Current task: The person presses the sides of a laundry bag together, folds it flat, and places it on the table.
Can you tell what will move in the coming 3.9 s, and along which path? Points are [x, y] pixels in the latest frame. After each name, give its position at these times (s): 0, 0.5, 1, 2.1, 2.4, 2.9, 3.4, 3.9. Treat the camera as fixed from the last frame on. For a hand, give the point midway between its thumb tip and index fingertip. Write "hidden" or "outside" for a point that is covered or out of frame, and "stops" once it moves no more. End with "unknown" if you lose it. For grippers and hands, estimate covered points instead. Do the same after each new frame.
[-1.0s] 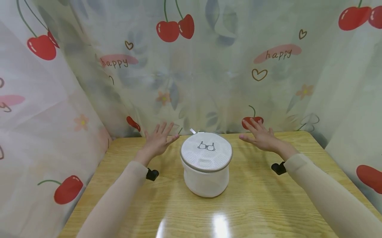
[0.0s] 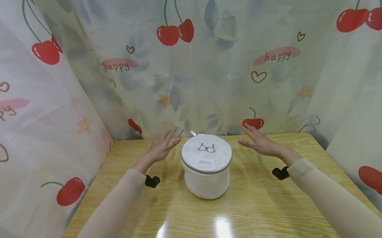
left hand: [179, 132] [178, 132] [178, 132] [181, 138] [183, 140] [186, 142] [193, 145] [200, 150]
right hand: [237, 133] [235, 132] [234, 133] [230, 141] [229, 142] [227, 144] [222, 147] [218, 151]

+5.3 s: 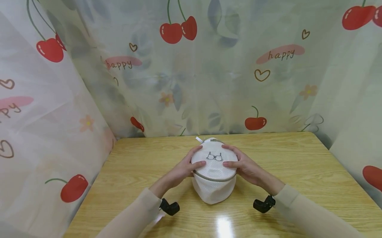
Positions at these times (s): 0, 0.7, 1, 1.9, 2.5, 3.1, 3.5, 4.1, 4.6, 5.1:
left hand: [203, 152] [197, 161] [196, 162] [203, 165] [205, 167] [207, 166] [207, 168] [207, 168] [213, 168] [212, 168]
right hand: [222, 153] [224, 150] [220, 139] [212, 146] [212, 151] [214, 156] [214, 158] [216, 158] [214, 159] [218, 164]

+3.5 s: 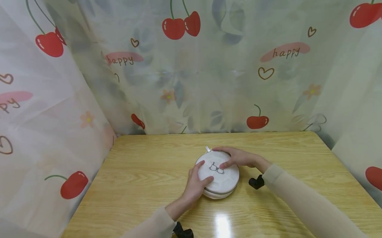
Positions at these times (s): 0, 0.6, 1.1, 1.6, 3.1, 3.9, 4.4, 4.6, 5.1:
left hand: [208, 166] [209, 167] [214, 167] [213, 166] [211, 172] [212, 170] [211, 169] [214, 177] [222, 191]
right hand: [215, 157] [217, 157] [215, 157] [220, 163] [216, 172] [217, 169] [221, 149] [218, 149] [206, 158]

